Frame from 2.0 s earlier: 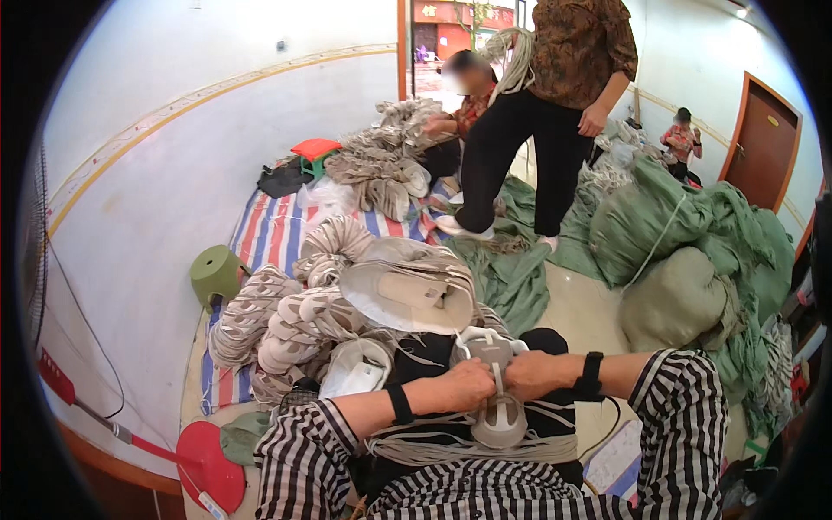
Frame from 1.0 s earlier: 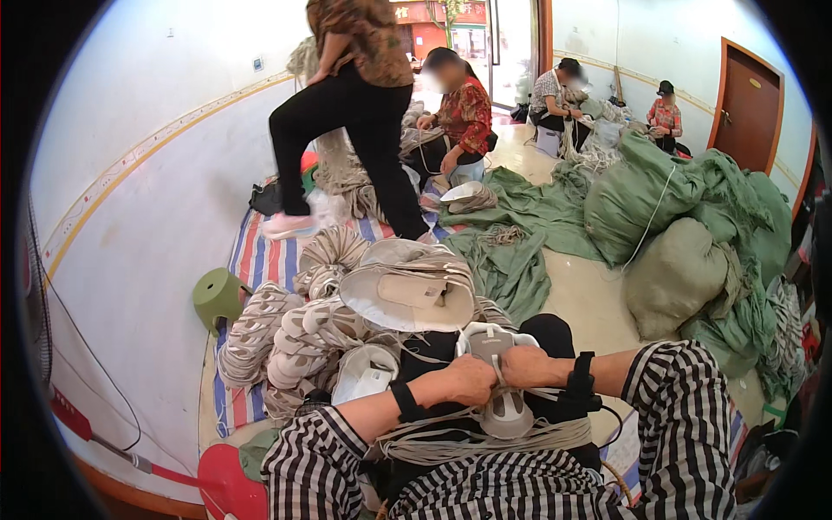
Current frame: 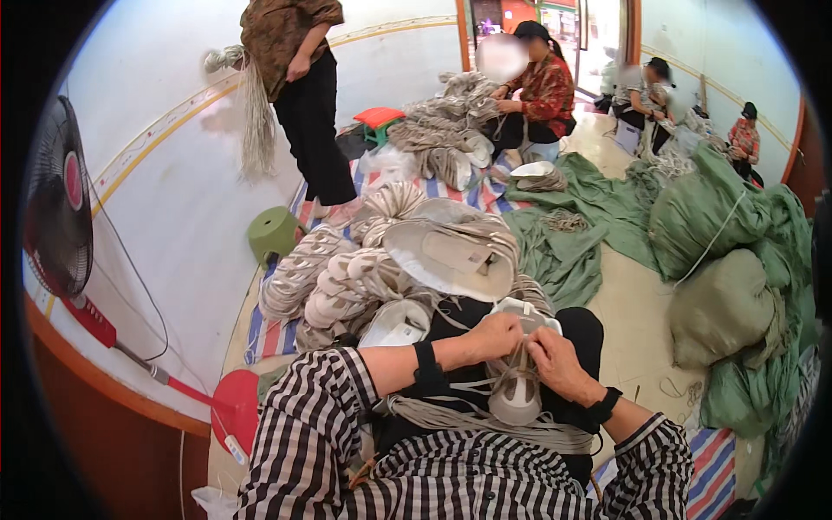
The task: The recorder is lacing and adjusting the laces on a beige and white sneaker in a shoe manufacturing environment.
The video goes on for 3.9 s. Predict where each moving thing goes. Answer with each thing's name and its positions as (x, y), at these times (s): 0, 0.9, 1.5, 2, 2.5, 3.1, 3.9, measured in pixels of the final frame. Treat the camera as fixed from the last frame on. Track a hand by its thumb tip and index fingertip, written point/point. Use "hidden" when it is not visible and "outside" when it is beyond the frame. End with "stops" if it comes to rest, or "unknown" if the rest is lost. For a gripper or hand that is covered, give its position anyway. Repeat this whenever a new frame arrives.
beige and white sneaker: (519, 364) (521, 364) (524, 362) (525, 360) (525, 386) (531, 391) (514, 347)
flat beige shoelace: (516, 368) (529, 374) (529, 372) (545, 364) (467, 331) (471, 355) (476, 380)
left hand: (519, 332)/(514, 340) (535, 334)/(536, 338) (535, 341)/(536, 339) (544, 341)/(550, 340) (546, 348)/(551, 360) (551, 345)/(557, 354) (559, 390)/(566, 393)
right hand: (531, 345)/(533, 346) (541, 341)/(544, 340) (538, 340)/(542, 340) (557, 329)/(554, 325) (408, 307)/(389, 280) (436, 335)/(413, 314) (551, 331)/(545, 310)

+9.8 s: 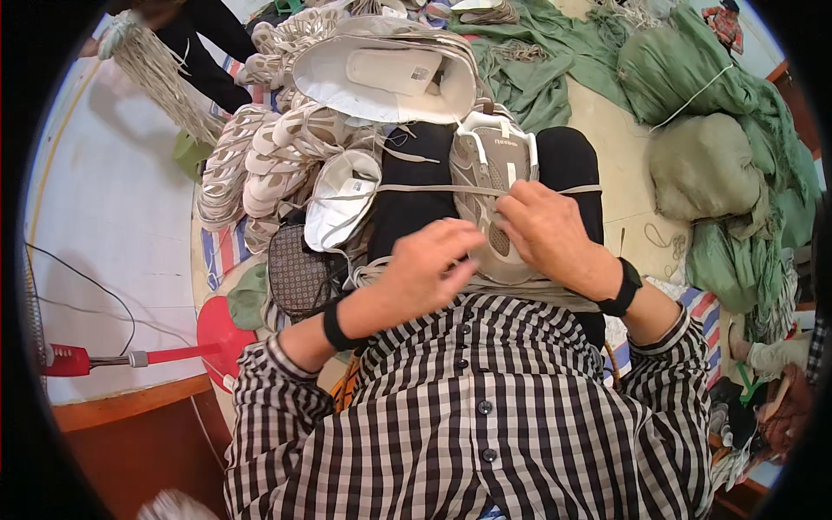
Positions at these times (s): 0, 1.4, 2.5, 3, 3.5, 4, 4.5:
beige and white sneaker: (495, 192) (504, 200) (499, 200) (492, 199) (501, 196) (523, 181) (518, 177)
flat beige shoelace: (481, 191) (515, 202) (510, 198) (500, 201) (510, 200) (505, 177) (510, 175)
left hand: (470, 262)/(484, 238) (488, 224)/(499, 215) (492, 222)/(497, 196) (451, 185)/(450, 180) (488, 254)/(502, 237) (508, 286)/(517, 267) (510, 281)/(516, 263)
right hand: (507, 225)/(508, 212) (546, 207)/(543, 193) (568, 172)/(569, 187) (569, 206)/(567, 173) (535, 210)/(534, 193) (522, 215)/(519, 210) (532, 215)/(526, 208)

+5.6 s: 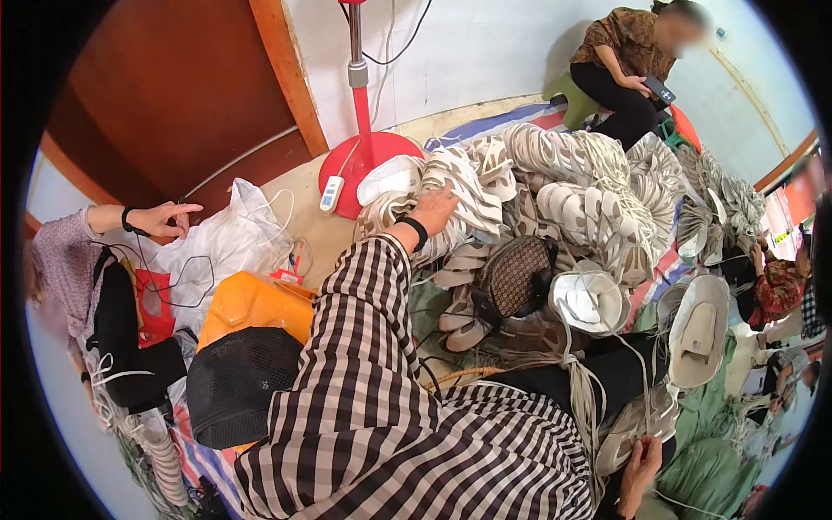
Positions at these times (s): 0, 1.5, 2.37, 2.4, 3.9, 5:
flat beige shoelace: (646, 409) (640, 432) (637, 436) stops
left hand: (445, 212)/(450, 207) (631, 397)/(654, 396) (621, 431)/(634, 427) (620, 430)/(633, 426) (632, 428)/(648, 427) (593, 451)/(614, 456)
right hand: (642, 443)/(643, 446) (628, 460)/(642, 452) (648, 473)/(653, 468) (648, 476)/(653, 472) (628, 453)/(633, 452) (619, 458)/(631, 452)

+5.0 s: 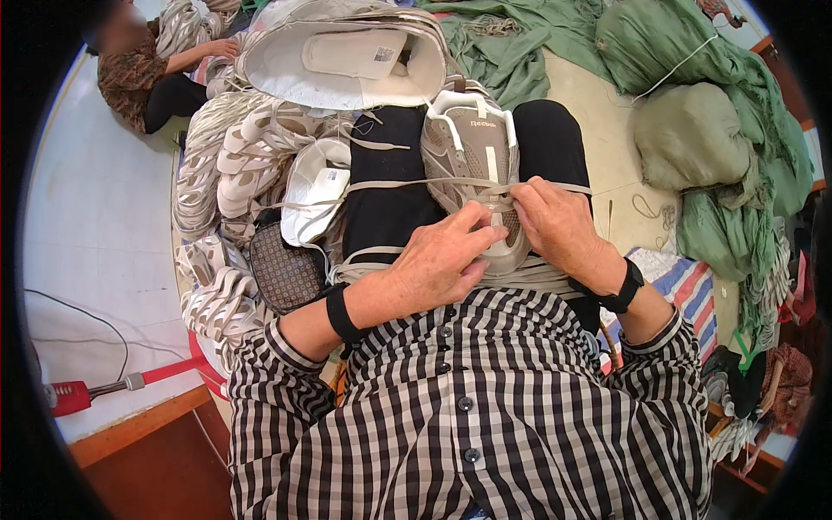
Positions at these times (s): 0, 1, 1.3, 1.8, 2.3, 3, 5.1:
flat beige shoelace: (484, 186) (486, 187) (483, 194) (463, 198) (466, 192) (478, 187) (480, 194)
left hand: (480, 264)/(504, 233) (425, 199)/(440, 175) (437, 213)/(437, 210) (406, 191)/(418, 214) (367, 151)/(366, 165) (426, 201)/(438, 173) (160, 232)/(162, 237)
right hand: (522, 211)/(518, 195) (519, 204)/(529, 198) (516, 201)/(526, 200) (503, 217)/(510, 212) (498, 219)/(506, 213) (552, 172)/(551, 167) (747, 274)/(746, 272)

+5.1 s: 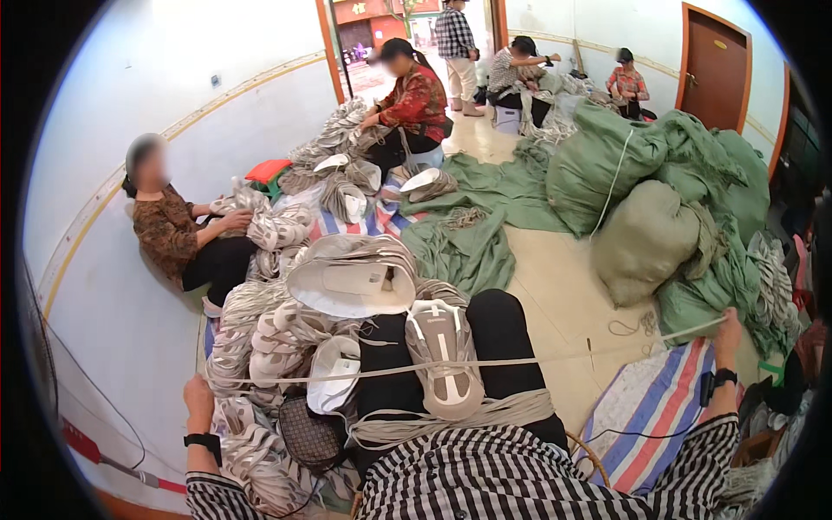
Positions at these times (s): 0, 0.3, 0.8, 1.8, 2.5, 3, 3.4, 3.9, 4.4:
left hand: (203, 377)/(204, 382) (181, 432)/(183, 433) (166, 437)/(168, 438) (424, 355)/(429, 353) (423, 367)/(425, 364) (419, 365)/(424, 362) (419, 366)/(423, 360) (428, 357)/(437, 350) (435, 361)/(435, 349)
right hand: (726, 317)/(725, 316) (745, 291)/(746, 283) (769, 323)/(771, 316) (472, 349)/(474, 346) (468, 353)/(468, 349) (472, 355)/(473, 351) (471, 356)/(472, 352) (473, 352)/(473, 347) (466, 354)/(461, 348)

